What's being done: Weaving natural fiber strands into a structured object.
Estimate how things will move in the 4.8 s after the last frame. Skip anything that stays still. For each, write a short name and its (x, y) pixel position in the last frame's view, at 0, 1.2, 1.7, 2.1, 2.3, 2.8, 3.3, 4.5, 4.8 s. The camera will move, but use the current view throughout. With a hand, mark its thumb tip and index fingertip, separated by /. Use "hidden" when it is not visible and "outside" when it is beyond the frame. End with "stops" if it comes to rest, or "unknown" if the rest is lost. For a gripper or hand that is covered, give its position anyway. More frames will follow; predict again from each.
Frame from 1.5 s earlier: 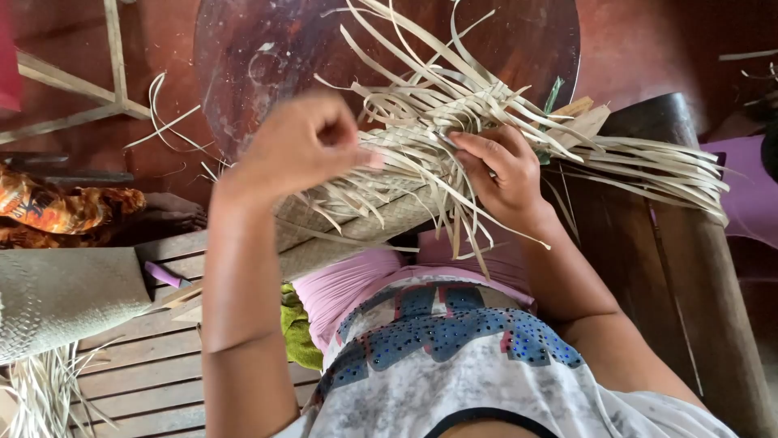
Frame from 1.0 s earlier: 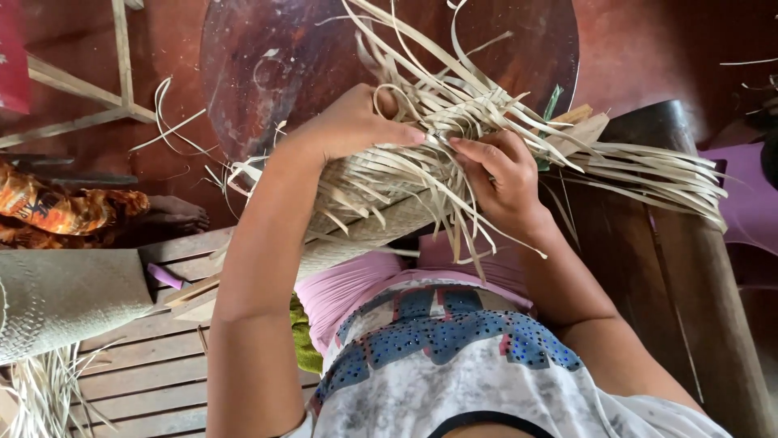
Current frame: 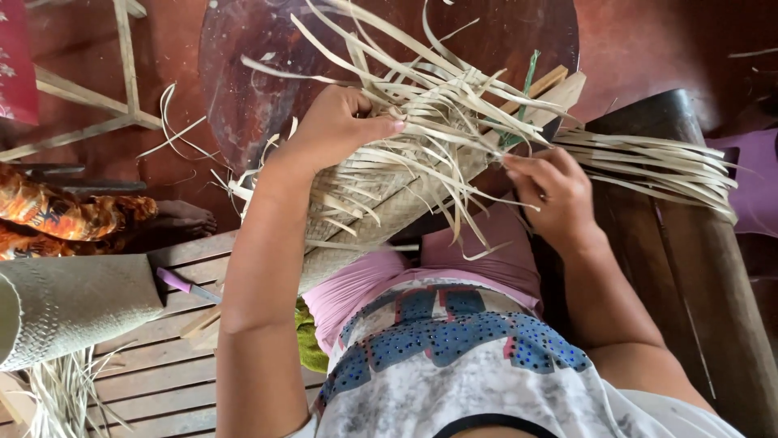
unfinished woven fiber bag with loose strands and wooden slats: (395, 164) (403, 168) (395, 178) (384, 185) (383, 179) (383, 177) (388, 179) stops
small thin metal weaving tool: (515, 174) (530, 183) (511, 177) (491, 170) (451, 153) (448, 145) (461, 144) (457, 136) (461, 137)
left hand: (403, 127)/(387, 141) (401, 87)/(354, 141) (397, 143)/(372, 150) (376, 123)/(356, 168) (399, 106)/(361, 147) (401, 104)/(356, 135) (419, 98)/(370, 145) (438, 133)/(377, 143) (442, 138)/(371, 149)
right hand: (510, 170)/(507, 157) (533, 185)/(531, 176) (555, 195)/(558, 187) (458, 158)/(459, 151) (430, 148)/(441, 140) (434, 146)/(437, 140) (442, 144)/(449, 129) (445, 136)/(453, 130) (454, 136)/(458, 131)

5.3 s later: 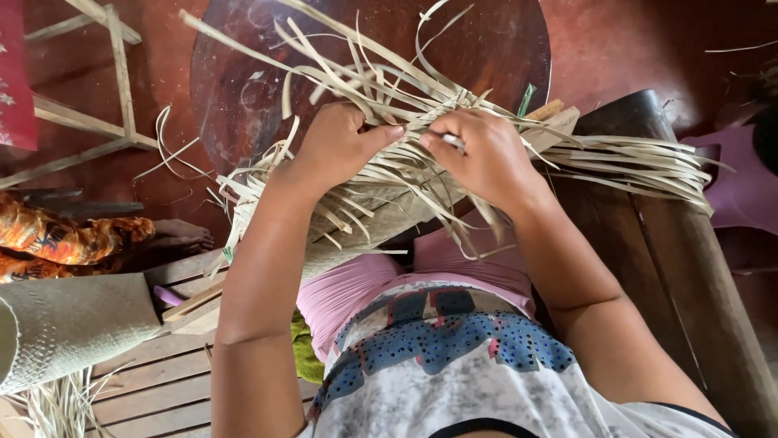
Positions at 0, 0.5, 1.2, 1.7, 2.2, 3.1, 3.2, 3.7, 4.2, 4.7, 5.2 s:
unfinished woven fiber bag with loose strands and wooden slats: (383, 185) (395, 173) (383, 182) (379, 179) (376, 181) (360, 187) (360, 187) (372, 172) stops
small thin metal weaving tool: (447, 139) (509, 212) hidden hidden hidden hidden hidden (456, 148) (456, 150) (455, 152) (460, 158)
left hand: (399, 133)/(344, 151) (330, 142)/(311, 116) (398, 115)/(388, 112) (395, 122)/(386, 137) (389, 124)/(390, 137) (330, 172)/(336, 152) (328, 159)/(330, 134) (371, 134)/(373, 129) (365, 133)/(358, 138) (369, 128)/(370, 128) (356, 118)/(367, 98)
right hand: (427, 146)/(428, 140) (466, 209)/(468, 201) (458, 141)/(442, 129) (452, 136)/(441, 135) (445, 136)/(432, 136) (438, 141)/(432, 133) (438, 139)/(431, 133) (432, 137)/(426, 128) (428, 137)/(422, 127) (430, 136)/(420, 125) (436, 143)/(425, 131)

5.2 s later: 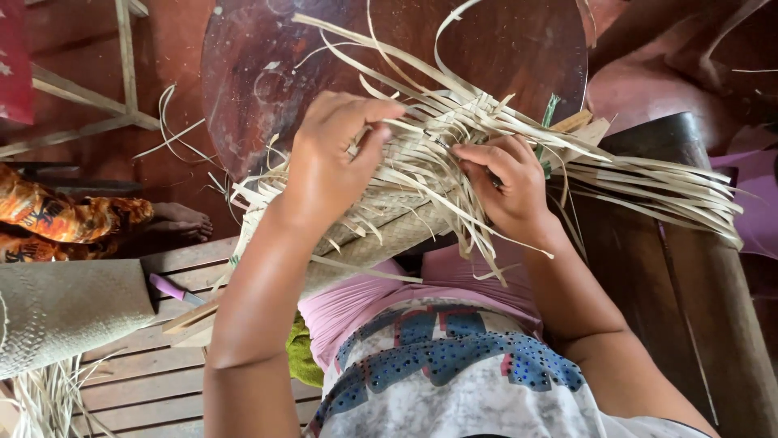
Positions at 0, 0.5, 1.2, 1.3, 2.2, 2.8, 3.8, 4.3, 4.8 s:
unfinished woven fiber bag with loose strands and wooden slats: (394, 189) (396, 201) (394, 198) (392, 197) (388, 202) (384, 213) (385, 207) (384, 201) (384, 200)
small thin metal weaving tool: (491, 178) hidden hidden hidden hidden (537, 184) (510, 183) (536, 182) (487, 150)
left hand: (386, 130)/(403, 111) (410, 160)/(376, 150) (411, 131)/(370, 153) (413, 130)/(367, 154) (411, 141)/(372, 161) (424, 168)/(400, 157) (430, 153)/(384, 166) (438, 171)/(425, 159) (450, 155)/(400, 157)
right hand: (465, 159)/(456, 146) (466, 163)/(457, 149) (486, 169)/(479, 162) (501, 172)/(494, 165) (579, 214)/(576, 203) (506, 170)/(505, 161) (478, 178)/(481, 187) (496, 191)/(494, 180) (472, 149)/(478, 144)

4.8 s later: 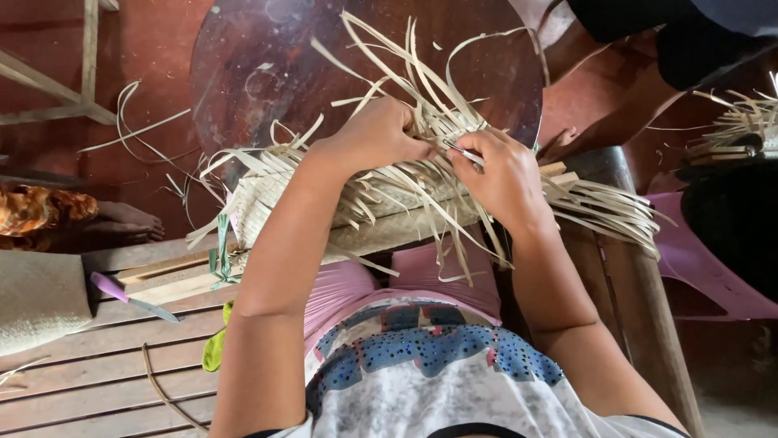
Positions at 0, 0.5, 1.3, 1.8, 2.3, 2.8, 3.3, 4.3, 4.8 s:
unfinished woven fiber bag with loose strands and wooden slats: (372, 192) (374, 189) (384, 191) (393, 194) (399, 185) (408, 181) (407, 183) (405, 181) (396, 187)
left hand: (436, 155)/(391, 152) (422, 134)/(381, 144) (416, 143)/(421, 132) (407, 144)/(395, 155) (414, 136)/(397, 141) (407, 144)/(392, 145) (414, 159)/(395, 160) (411, 141)/(384, 157) (406, 144)/(390, 152)

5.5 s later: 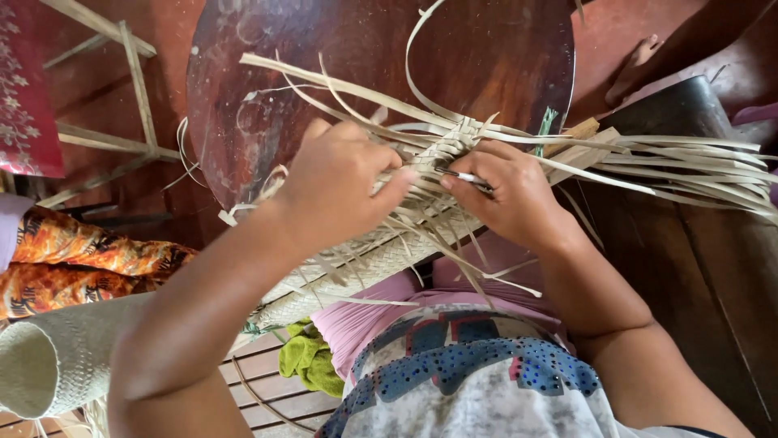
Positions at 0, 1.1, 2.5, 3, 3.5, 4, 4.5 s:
unfinished woven fiber bag with loose strands and wooden slats: (391, 217) (403, 221) (388, 216) (375, 228) (366, 236) (361, 237) (376, 222)
small thin metal weaving tool: (467, 178) (492, 179) hidden hidden hidden hidden hidden
left hand: (407, 180)/(395, 172) (425, 167)/(407, 175) (370, 136)/(368, 133) (402, 168)/(414, 161) (333, 194)/(341, 190) (337, 193)/(361, 172) (391, 160)/(396, 151)
right hand: (448, 179)/(450, 179) (501, 188)/(494, 175) (444, 179)/(444, 164) (446, 185)/(450, 162) (459, 185)/(464, 167) (456, 182)/(459, 165) (446, 181)/(448, 169)

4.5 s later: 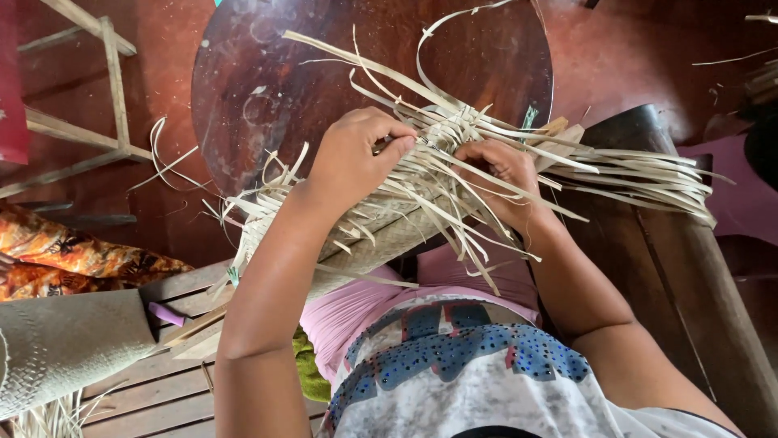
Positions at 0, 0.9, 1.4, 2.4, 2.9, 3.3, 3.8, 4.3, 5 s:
unfinished woven fiber bag with loose strands and wooden slats: (387, 201) (383, 199) (385, 201) (392, 200) (406, 196) (411, 194) (416, 195) (409, 194) (405, 190)
left hand: (407, 141)/(412, 134) (408, 137)/(409, 134) (407, 140)/(411, 137) (412, 134)/(407, 132) (380, 158)/(372, 145) (382, 109)/(386, 138) (420, 126)/(420, 106) (411, 139)/(411, 144) (408, 132)/(402, 136)
right hand: (452, 167)/(455, 155) (448, 166)/(450, 150) (447, 170)/(450, 153) (449, 168)/(448, 151) (458, 164)/(457, 159) (464, 166)/(463, 160) (465, 169)/(467, 161) (470, 168)/(469, 161) (533, 185)/(533, 178)

